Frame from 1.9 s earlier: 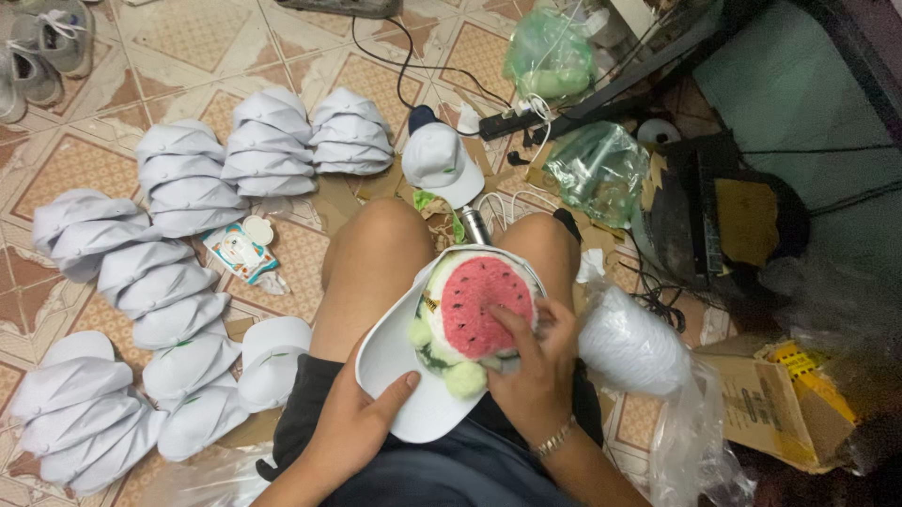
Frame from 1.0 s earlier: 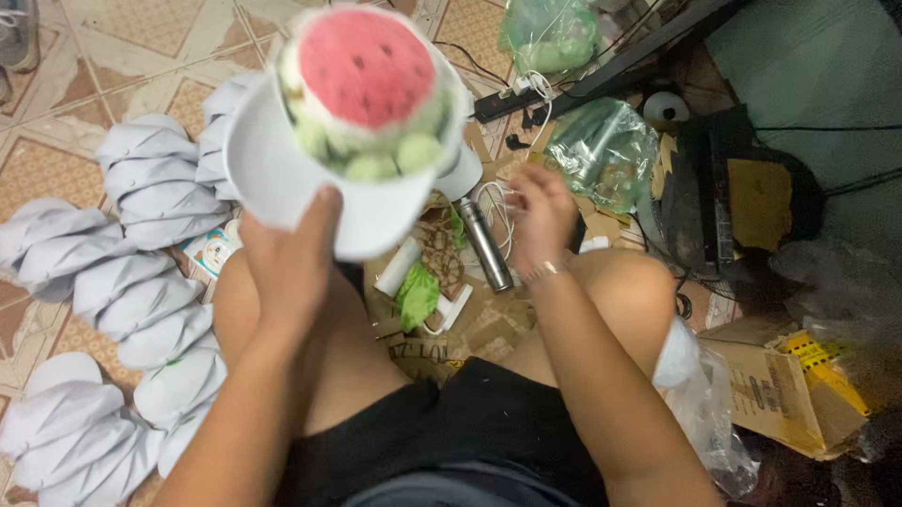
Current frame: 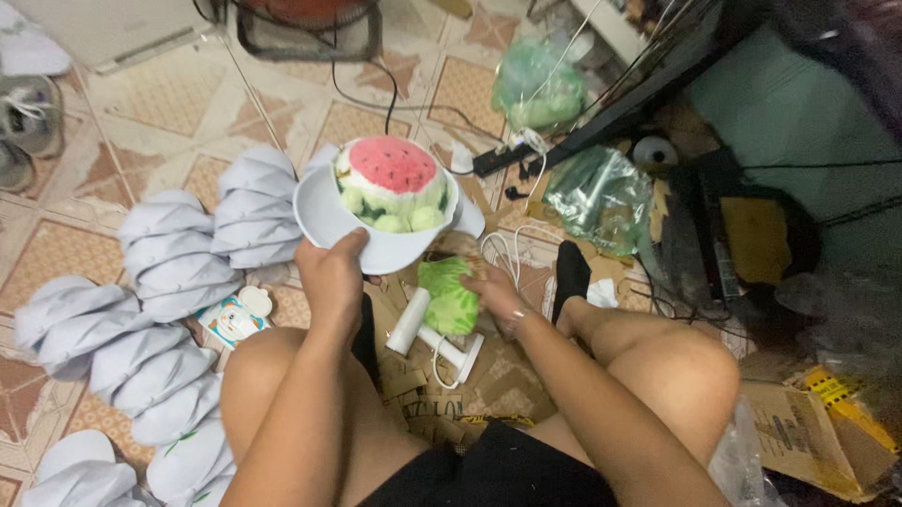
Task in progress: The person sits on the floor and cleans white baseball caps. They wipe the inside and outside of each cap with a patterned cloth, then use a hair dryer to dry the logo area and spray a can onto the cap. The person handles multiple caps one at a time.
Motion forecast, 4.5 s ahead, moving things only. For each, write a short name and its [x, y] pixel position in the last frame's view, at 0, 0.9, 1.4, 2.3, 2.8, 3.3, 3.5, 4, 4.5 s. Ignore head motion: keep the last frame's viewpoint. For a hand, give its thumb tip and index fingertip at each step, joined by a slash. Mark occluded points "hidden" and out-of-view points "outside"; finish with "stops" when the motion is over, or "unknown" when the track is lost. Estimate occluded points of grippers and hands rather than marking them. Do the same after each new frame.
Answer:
white cap with green sprout logo: [369, 214] [420, 501] [450, 496] outside outside [461, 483] [455, 476] outside [446, 487]
watermelon plush toy: [390, 183] hidden hidden hidden hidden [526, 443] [517, 429] [519, 461] [521, 451]
green and brown patterned cloths: [450, 292] outside outside outside outside outside outside outside outside
left hand: [361, 230]/[361, 224] outside/[451, 493] outside/[456, 453] outside outside outside/[477, 485] outside/[476, 481] outside/[426, 463] outside/[440, 474]
right hand: [457, 276]/[453, 261] outside/[474, 487] [461, 468]/[470, 458] outside outside/[581, 496] outside outside/[468, 499] outside/[536, 501] outside

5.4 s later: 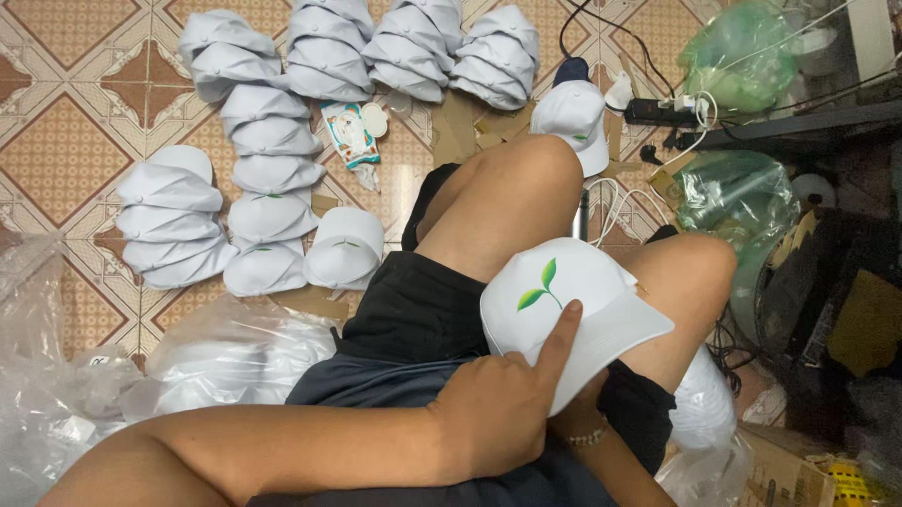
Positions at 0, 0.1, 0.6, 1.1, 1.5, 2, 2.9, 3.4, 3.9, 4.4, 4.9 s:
white cap with green sprout logo: [564, 310] [560, 308] [569, 342] [579, 344] [632, 224] [640, 29] outside outside [666, 8] [649, 40] [632, 46]
white handheld dryer (steamer): hidden hidden hidden hidden hidden [507, 243] [690, 162] [769, 169] [808, 157] [800, 158] [790, 157]
left hand: [534, 413]/[561, 301] [539, 400]/[557, 296] [494, 393]/[569, 368] [505, 366]/[551, 314] [577, 290]/[591, 231] [610, 107]/[621, 94] outside outside [585, 19]/outside [571, 50]/[602, 21] [557, 55]/[585, 31]
right hand: [537, 355]/[554, 329] [523, 349]/[551, 319] [630, 371]/[696, 337] [669, 330]/[673, 292] [785, 233]/[743, 189] [510, 223]/[513, 218] [673, 132]/[660, 136] [748, 141]/[731, 145] [823, 149]/[789, 150] [772, 147]/[763, 153] [761, 144]/[772, 142]

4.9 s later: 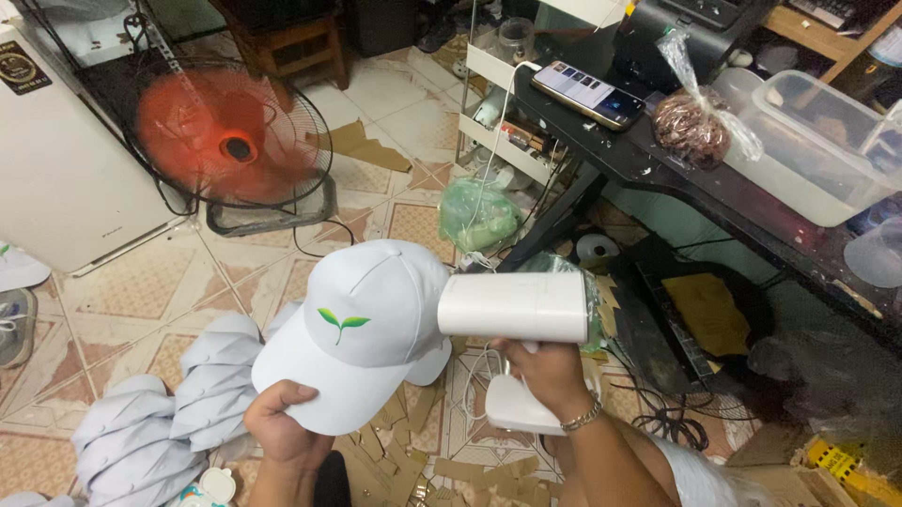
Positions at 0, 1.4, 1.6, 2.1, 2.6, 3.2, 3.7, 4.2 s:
white handheld dryer (steamer): [519, 327] [486, 346] [473, 359] [481, 351] [476, 362] [497, 339] [509, 341] [519, 334]
left hand: [301, 392]/[319, 345] [365, 385]/[368, 356] [380, 388]/[377, 351] [409, 387]/[390, 345] [415, 391]/[396, 349] [388, 386]/[376, 354] [357, 410]/[360, 365] [342, 418]/[348, 374]
right hand: [492, 336]/[502, 321] [474, 354]/[480, 330] [455, 368]/[461, 340] [448, 364]/[454, 345] [447, 362]/[456, 347] [464, 348]/[474, 330] [484, 354]/[495, 340] [490, 349]/[500, 350]

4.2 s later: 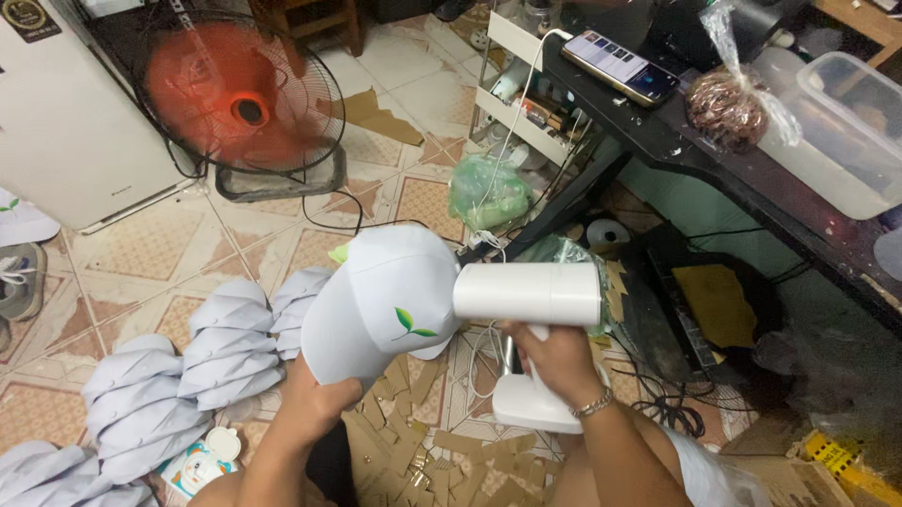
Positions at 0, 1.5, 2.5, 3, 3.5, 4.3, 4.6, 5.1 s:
white cap with green sprout logo: [383, 303] [406, 337] [405, 332] [404, 320] [396, 320] [397, 373] [377, 373] [352, 351]
watermelon plush toy: hidden [373, 323] [369, 323] [364, 301] hidden hidden hidden hidden
green and brown patterned cloths: [340, 253] [392, 296] [382, 293] [375, 278] [374, 280] [404, 305] [376, 304] hidden
white handheld dryer (steamer): [530, 313] [483, 324] [492, 317] [514, 304] [512, 317] [534, 314] [535, 313] [543, 297]
left hand: [351, 385]/[357, 342] [386, 394]/[394, 368] [387, 396]/[393, 363] [378, 391]/[385, 359] [375, 396]/[377, 371] [321, 436]/[361, 392] [287, 435]/[326, 377] [257, 418]/[282, 368]
right hand: [500, 325]/[510, 327] [495, 358]/[498, 321] [500, 351]/[505, 314] [507, 339]/[514, 295] [510, 336]/[511, 292] [526, 338]/[527, 304] [531, 338]/[529, 308] [522, 327]/[524, 298]

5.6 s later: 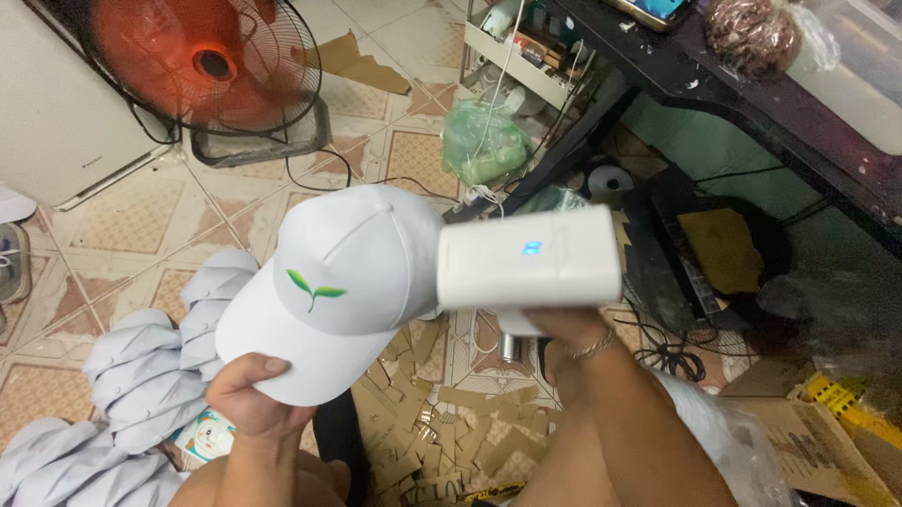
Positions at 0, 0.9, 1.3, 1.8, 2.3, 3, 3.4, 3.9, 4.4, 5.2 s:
white cap with green sprout logo: [335, 289] [332, 275] [281, 266] [280, 276] [308, 279] [363, 267] [348, 257] [342, 255] [353, 248] [354, 253]
white handheld dryer (steamer): [528, 265] [476, 288] [459, 297] [421, 357] [422, 383] stops
silver spray can: [510, 345] [510, 345] [510, 345] [510, 345] [510, 345] [498, 320] [474, 229] [496, 261] [494, 266] [450, 264]
left hand: [269, 366]/[290, 287] [330, 344]/[324, 285] [269, 341]/[261, 279] [263, 339]/[257, 285] [289, 332]/[282, 291] [355, 314]/[347, 279] [345, 301]/[335, 256] [348, 297]/[335, 256] [378, 300]/[359, 257] [372, 309]/[363, 266]
right hand: [506, 285]/[512, 255] [450, 308]/[456, 288] [436, 311]/[447, 290] [407, 373]/[415, 343] [435, 330]/[430, 326] [482, 299]/[509, 278] [486, 224]/[485, 169] [480, 251]/[518, 185] [467, 257]/[497, 203] [441, 278]/[443, 230]

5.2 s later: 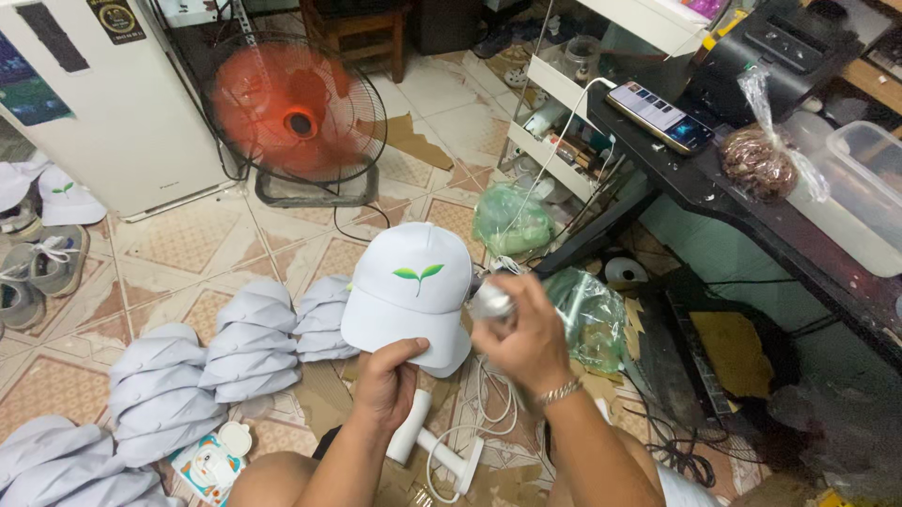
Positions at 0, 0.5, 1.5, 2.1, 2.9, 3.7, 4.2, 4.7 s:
white cap with green sprout logo: [409, 292] [402, 288] [412, 285] [414, 289] [385, 296] [487, 473] outside [575, 416]
watermelon plush toy: hidden hidden hidden hidden hidden outside outside [341, 492]
green and brown patterned cloths: hidden hidden [356, 271] [360, 275] hidden [444, 489] outside [390, 357]
silver spray can: [493, 313] [481, 333] [480, 293] [470, 314] [518, 480] [515, 503] outside outside
left hand: [417, 343]/[412, 305] [409, 344]/[402, 300] [435, 361]/[433, 343] [438, 359]/[433, 333] [400, 336]/[387, 308] outside/[484, 488] outside [318, 479]/[302, 424]
right hand: [481, 325]/[490, 283] [467, 340]/[477, 298] [463, 307]/[476, 263] [458, 329]/[467, 290] [494, 424]/[539, 411] [543, 454]/[529, 435] outside [633, 436]/[636, 425]

